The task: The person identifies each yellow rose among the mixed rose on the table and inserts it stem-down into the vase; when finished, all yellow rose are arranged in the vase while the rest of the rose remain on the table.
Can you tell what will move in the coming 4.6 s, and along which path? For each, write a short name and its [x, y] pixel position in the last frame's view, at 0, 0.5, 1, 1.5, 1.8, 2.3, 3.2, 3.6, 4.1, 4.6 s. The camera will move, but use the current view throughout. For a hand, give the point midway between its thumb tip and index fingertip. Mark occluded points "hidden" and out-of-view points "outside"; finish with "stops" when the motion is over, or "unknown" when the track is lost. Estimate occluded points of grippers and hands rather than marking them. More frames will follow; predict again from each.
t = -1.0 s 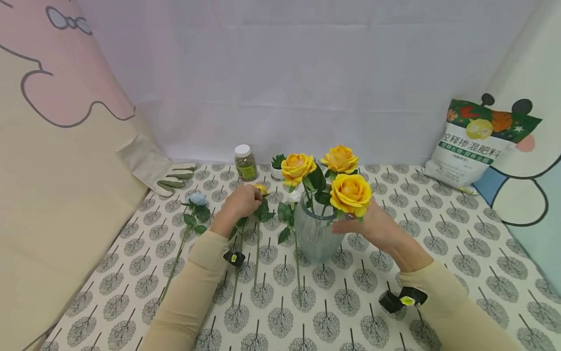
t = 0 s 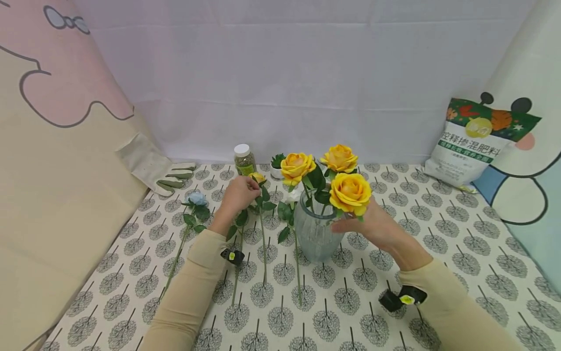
yellow rose: [262, 202] [260, 191] [259, 186] [259, 182] [256, 177] [247, 168] [211, 147] [217, 151] [242, 169] [253, 168]
left hand: [258, 192] [257, 178] [256, 172] [254, 167] [247, 161] [232, 154] [184, 140] [191, 148] [222, 157] [235, 159]

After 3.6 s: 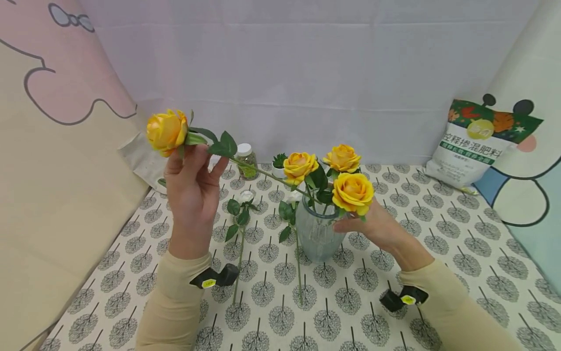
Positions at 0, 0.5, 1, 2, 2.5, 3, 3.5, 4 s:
yellow rose: [221, 149] [245, 167] [256, 166] [273, 164] [281, 165] [287, 170] [295, 175] [295, 174]
left hand: [195, 146] [226, 155] [239, 157] [263, 155] [274, 160] [285, 167] [298, 176] [297, 177]

